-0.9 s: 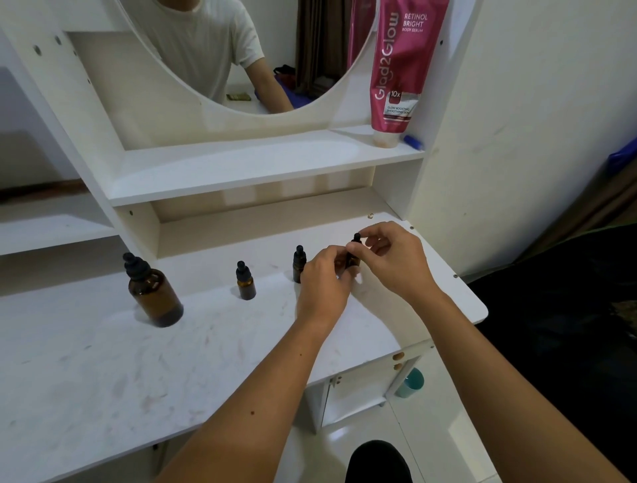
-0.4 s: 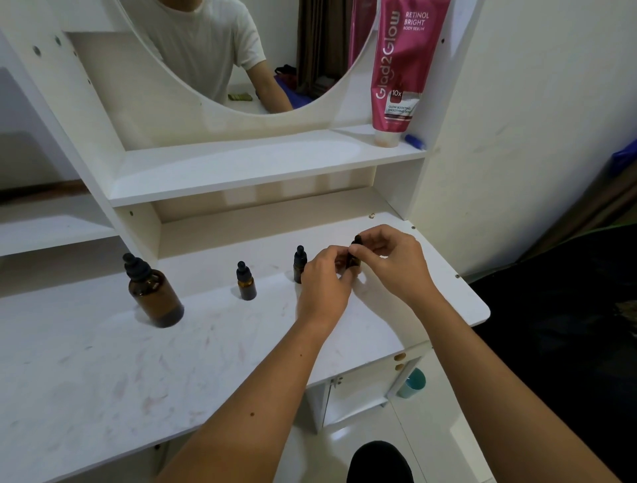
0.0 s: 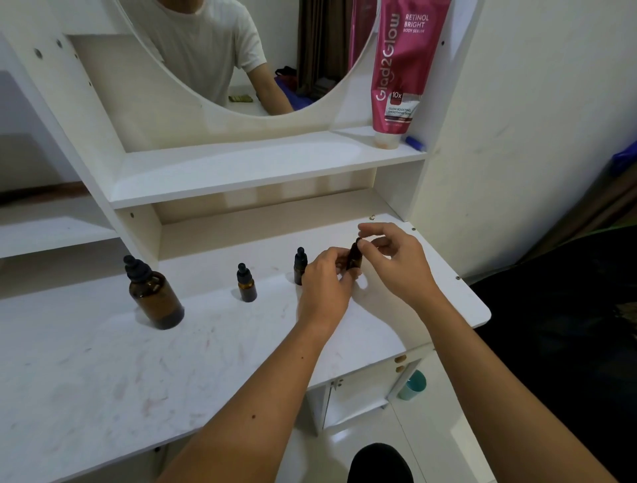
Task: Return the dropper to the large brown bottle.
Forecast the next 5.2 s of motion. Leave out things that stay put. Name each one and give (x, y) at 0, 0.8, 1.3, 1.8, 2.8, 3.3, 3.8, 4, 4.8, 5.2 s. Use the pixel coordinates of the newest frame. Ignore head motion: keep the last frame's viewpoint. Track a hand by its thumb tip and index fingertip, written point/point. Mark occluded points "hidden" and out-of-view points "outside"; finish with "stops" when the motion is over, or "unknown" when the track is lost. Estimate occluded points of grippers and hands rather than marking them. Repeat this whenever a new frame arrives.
small black dropper cap: (356, 247) (356, 246) (356, 247) (348, 250) (326, 258) stops
left hand: (354, 265)/(352, 254) (351, 266)/(352, 254) (353, 273)/(343, 251) (270, 324)/(259, 301) (165, 314)/(147, 291) stops
right hand: (362, 244)/(360, 232) (356, 249)/(357, 242) (358, 249)/(365, 231) (277, 259)/(286, 238) (127, 273)/(139, 251) (131, 270)/(140, 249) (130, 268)/(142, 253) (128, 272)/(144, 257) (137, 272)/(143, 260) (139, 271)/(139, 261)

